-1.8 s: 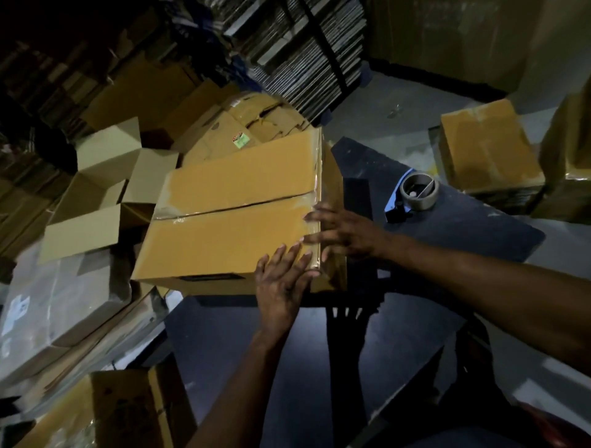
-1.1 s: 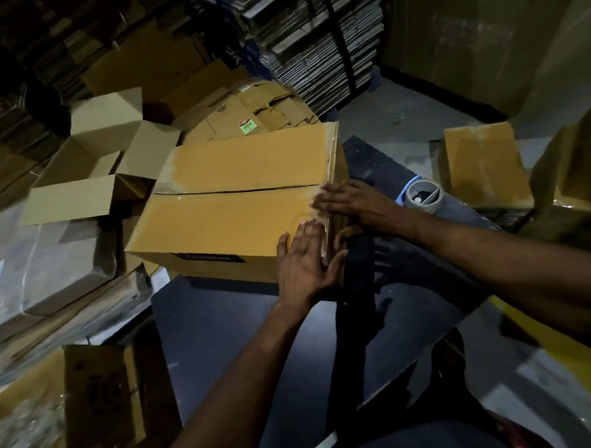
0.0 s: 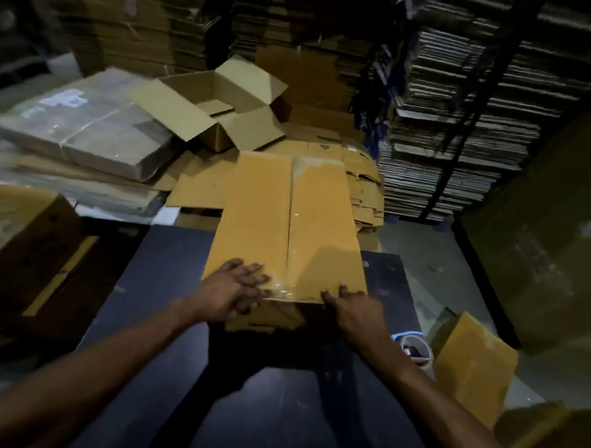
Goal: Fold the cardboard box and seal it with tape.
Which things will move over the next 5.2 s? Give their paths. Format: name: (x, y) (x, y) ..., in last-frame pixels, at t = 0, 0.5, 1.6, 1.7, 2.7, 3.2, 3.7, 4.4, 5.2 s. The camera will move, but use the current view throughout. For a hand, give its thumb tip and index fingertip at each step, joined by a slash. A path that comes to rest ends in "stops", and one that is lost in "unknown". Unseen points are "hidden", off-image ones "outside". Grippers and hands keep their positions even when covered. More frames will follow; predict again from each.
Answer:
closed yellow-brown cardboard box: (288, 236) (269, 238) (256, 242) (254, 243) (283, 234) (292, 231) (294, 231) (292, 225) (292, 225)
blue tape dispenser with tape roll: (413, 349) (413, 349) (413, 349) (413, 349) (413, 349) (413, 349) (396, 357) (324, 315) (267, 281)
left hand: (253, 306)/(273, 294) (303, 295)/(290, 274) (289, 287)/(277, 265) (277, 284)/(269, 264) (259, 297)/(259, 281) (302, 288)/(299, 270) (323, 309)/(317, 286) (291, 312)/(302, 325) (207, 281)/(200, 296)
right hand: (331, 301)/(323, 281) (320, 262)/(317, 241) (360, 265)/(367, 285) (353, 280)/(363, 296) (346, 322)/(334, 292) (400, 332)/(393, 300) (397, 346)/(394, 338) (338, 326)/(332, 309) (274, 291)/(255, 277)

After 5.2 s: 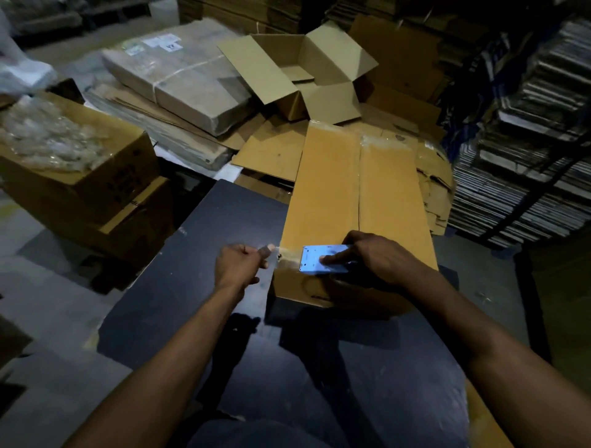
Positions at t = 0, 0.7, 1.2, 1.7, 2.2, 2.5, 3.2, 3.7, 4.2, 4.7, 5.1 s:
closed yellow-brown cardboard box: (358, 212) (358, 212) (358, 212) (357, 211) (359, 213) (357, 215) (354, 215) (339, 217) stops
blue tape dispenser with tape roll: (337, 263) (319, 259) (317, 261) (325, 262) (372, 275) (374, 271) (444, 289) (408, 295) (436, 304) (451, 307) (485, 318)
left hand: (270, 246)/(260, 258) (274, 256)/(271, 270) (275, 256)/(262, 274) (279, 269)/(294, 251) (279, 268)/(293, 254) (312, 278)/(317, 257) (311, 277)/(333, 259) (283, 267)/(296, 252) (339, 287)/(355, 274) (360, 297)/(364, 277) (377, 303)/(392, 288)
right hand: (336, 274)/(319, 255) (313, 260)/(320, 250) (309, 257)/(316, 246) (317, 259)/(324, 250) (359, 272)/(369, 262) (364, 272)/(366, 262) (422, 282)/(432, 277) (405, 294)/(382, 281) (417, 297)/(418, 289) (432, 306)/(433, 299) (457, 310)/(455, 308)

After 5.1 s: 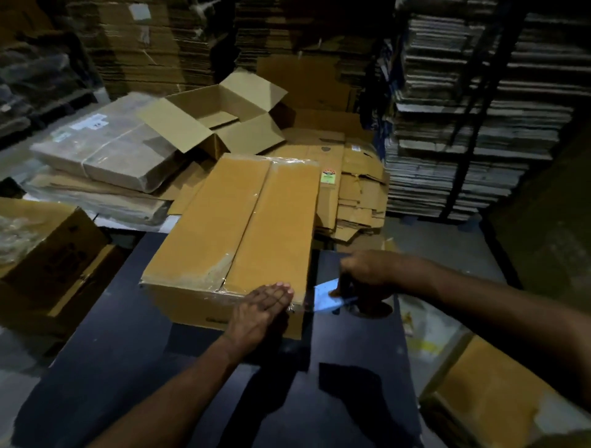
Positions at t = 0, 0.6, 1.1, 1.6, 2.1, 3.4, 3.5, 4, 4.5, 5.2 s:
closed yellow-brown cardboard box: (242, 238) (267, 237) (276, 241) (304, 247) (301, 241) (301, 225) (299, 224) (290, 229) (289, 232) (273, 233)
blue tape dispenser with tape roll: (347, 297) (332, 329) (356, 375) (383, 358) (390, 360) stops
left hand: (275, 311)/(290, 292) (283, 312)/(291, 294) (272, 309)/(294, 290) (359, 273)/(357, 259) (371, 251)/(365, 258) (375, 239)/(382, 234) (375, 238)/(381, 232) (362, 242)/(372, 226) (277, 261)/(288, 252) (244, 313)/(264, 283)
right hand: (334, 296)/(340, 295) (350, 341)/(327, 323) (364, 373)/(352, 360) (389, 337)/(378, 314) (358, 281)/(371, 264) (374, 246)/(375, 246) (371, 255)/(372, 254) (356, 249)/(380, 234) (305, 271)/(317, 248) (262, 294)/(289, 259)

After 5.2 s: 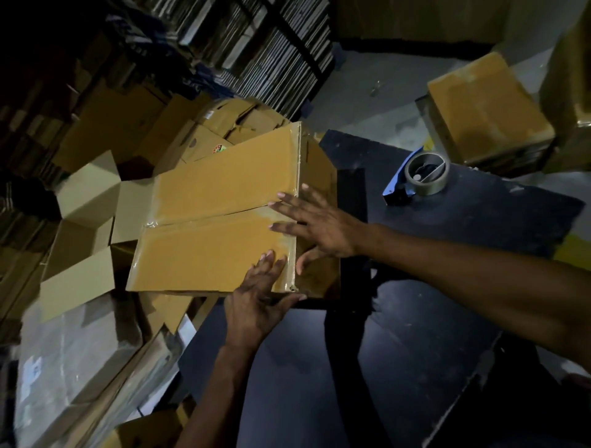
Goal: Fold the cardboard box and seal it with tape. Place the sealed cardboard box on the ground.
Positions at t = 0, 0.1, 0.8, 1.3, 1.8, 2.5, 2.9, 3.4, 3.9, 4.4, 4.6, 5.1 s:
closed yellow-brown cardboard box: (231, 217) (230, 217) (234, 216) (229, 227) (228, 234) (239, 243) (254, 282) (271, 265) (214, 248) (295, 45) outside outside
left hand: (303, 293)/(283, 257) (303, 292)/(283, 257) (307, 279)/(274, 249) (297, 270)/(282, 255) (295, 272)/(282, 256) (283, 328)/(277, 304) (206, 362)/(215, 360) (195, 303)/(198, 307) (101, 307)/(116, 308) (149, 125)/(164, 131) outside outside
right hand: (294, 265)/(272, 219) (293, 265)/(275, 215) (310, 293)/(279, 229) (303, 275)/(282, 233) (306, 275)/(281, 237) (299, 310)/(292, 276) (255, 308)/(257, 286) (255, 213)/(273, 197) (205, 189)/(227, 151) outside unknown

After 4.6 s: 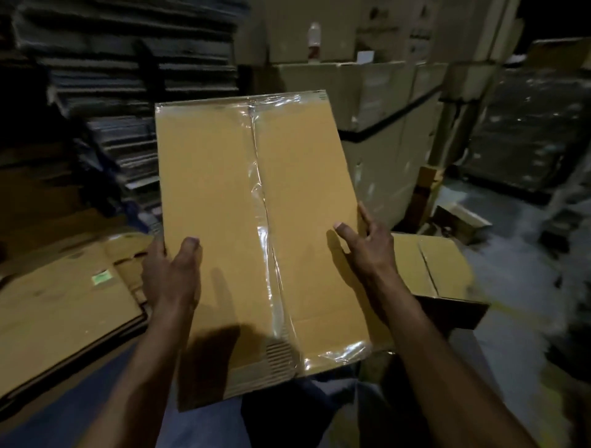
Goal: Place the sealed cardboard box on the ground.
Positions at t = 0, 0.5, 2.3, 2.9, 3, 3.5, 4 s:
closed yellow-brown cardboard box: (266, 240) (346, 223) (330, 289) (327, 294) stops
left hand: (187, 238)/(182, 234) (309, 204)/(302, 205) (324, 290)/(303, 277) (331, 301)/(312, 293) (337, 298)/(323, 301) (355, 290)/(352, 291) (208, 352)/(206, 351)
right hand: (334, 222)/(359, 203) (406, 207)/(413, 197) (339, 277)/(347, 278) (334, 283)/(337, 286) (341, 283)/(340, 286) (375, 293)/(373, 296) (229, 325)/(227, 327)

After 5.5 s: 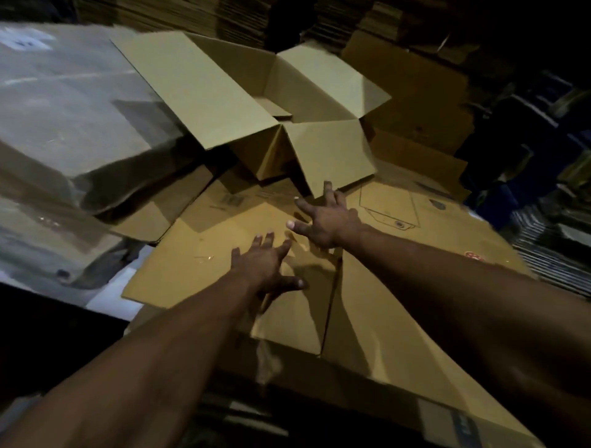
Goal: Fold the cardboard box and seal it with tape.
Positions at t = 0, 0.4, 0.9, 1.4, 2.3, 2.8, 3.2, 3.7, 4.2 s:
open cardboard box with pale flaps: (263, 106) (267, 102) (297, 177) (362, 303) outside outside outside outside outside
left hand: (303, 282)/(288, 234) (299, 288)/(286, 238) (216, 199)/(202, 214) unknown
right hand: (290, 224)/(299, 197) (324, 192)/(327, 189) (496, 220)/(500, 215) unknown

